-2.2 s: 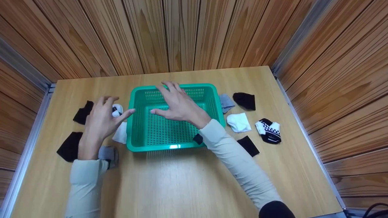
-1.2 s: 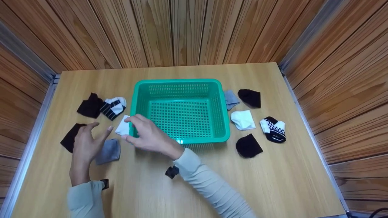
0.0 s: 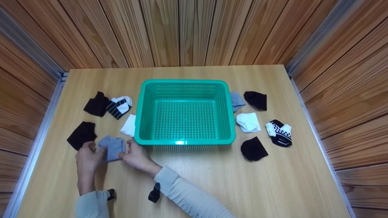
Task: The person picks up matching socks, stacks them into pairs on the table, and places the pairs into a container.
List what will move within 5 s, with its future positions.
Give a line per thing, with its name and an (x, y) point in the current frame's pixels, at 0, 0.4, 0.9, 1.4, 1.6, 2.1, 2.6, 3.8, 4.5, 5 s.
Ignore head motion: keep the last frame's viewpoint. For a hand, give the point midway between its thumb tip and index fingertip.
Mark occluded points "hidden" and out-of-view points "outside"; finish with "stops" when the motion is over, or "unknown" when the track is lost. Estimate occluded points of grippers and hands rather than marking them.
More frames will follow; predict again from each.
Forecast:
gray ankle sock: (112, 148) (113, 149) (114, 152) (122, 154) (125, 157) (142, 161) (166, 161) (199, 158) (194, 158) (194, 158)
left hand: (101, 145) (104, 147) (113, 148) (119, 150) (124, 153) (140, 157) (161, 157) (195, 147) (181, 149) (176, 149)
right hand: (125, 147) (126, 147) (127, 149) (134, 151) (137, 152) (153, 157) (176, 157) (201, 156) (215, 153) (215, 157)

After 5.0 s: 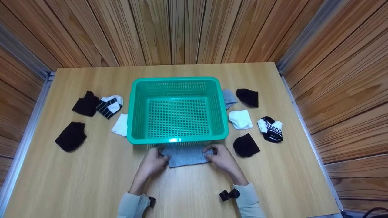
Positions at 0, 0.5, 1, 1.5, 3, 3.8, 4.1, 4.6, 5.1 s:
left hand: (168, 147) (167, 148) (164, 150) (176, 157) (171, 136) (146, 103) (141, 102) (137, 101) (137, 101)
right hand: (208, 154) (209, 153) (208, 154) (206, 155) (228, 137) (234, 104) (230, 97) (225, 96) (225, 99)

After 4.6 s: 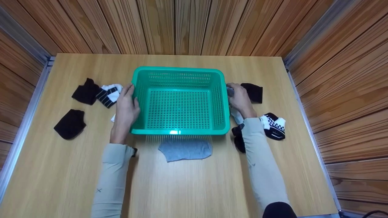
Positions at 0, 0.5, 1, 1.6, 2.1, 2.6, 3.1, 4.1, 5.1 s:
gray ankle sock: (230, 91) (230, 91) (230, 92) (233, 81) (232, 84) (217, 97) (204, 112) (181, 143) (185, 148)
left hand: (138, 90) (138, 90) (138, 91) (137, 90) (136, 89) (144, 91) (164, 110) (184, 145) (168, 143)
right hand: (229, 90) (228, 92) (230, 92) (235, 83) (234, 83) (218, 99) (205, 115) (187, 145) (210, 143)

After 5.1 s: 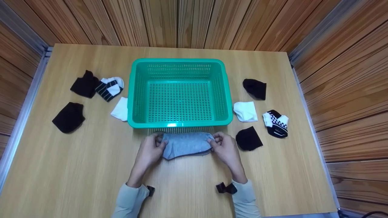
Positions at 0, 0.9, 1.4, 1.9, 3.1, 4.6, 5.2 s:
gray ankle sock: (197, 154) (197, 154) (197, 154) (197, 154) (197, 154) (185, 152) (185, 152)
gray ankle sock: (187, 144) (188, 143) (187, 140) (187, 136) (188, 143) stops
left hand: (169, 139) (169, 136) (164, 125) (169, 135) (172, 151) (170, 143) (172, 141)

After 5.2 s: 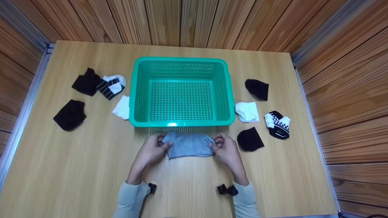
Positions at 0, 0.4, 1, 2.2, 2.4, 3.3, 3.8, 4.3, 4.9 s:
gray ankle sock: (189, 151) (188, 151) (189, 152) (192, 135) (192, 129) (186, 104) (184, 98) (182, 100) (185, 106)
gray ankle sock: (189, 145) (188, 145) (189, 146) (191, 130) (191, 124) (185, 99) (183, 93) (181, 95) (183, 100)
left hand: (173, 140) (169, 140) (170, 142) (172, 125) (171, 118) (165, 93) (165, 91) (162, 93) (165, 95)
right hand: (214, 143) (214, 142) (216, 143) (221, 126) (220, 119) (212, 97) (209, 90) (204, 92) (206, 98)

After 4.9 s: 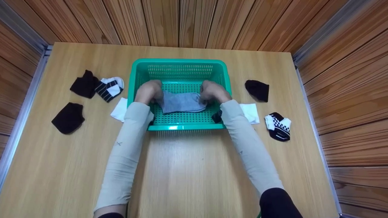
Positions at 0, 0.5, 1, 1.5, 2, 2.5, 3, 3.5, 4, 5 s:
white sock: (119, 110) (119, 110) (119, 110) (119, 110) (119, 110) (119, 110) (122, 111) (122, 110) (121, 112) (114, 104)
left hand: (164, 97) (164, 97) (163, 87) (149, 73) (129, 83) (124, 97) (124, 105) (127, 108) (125, 107) (116, 98)
right hand: (206, 100) (205, 99) (203, 90) (218, 88) (222, 84) (221, 84) (225, 85) stops

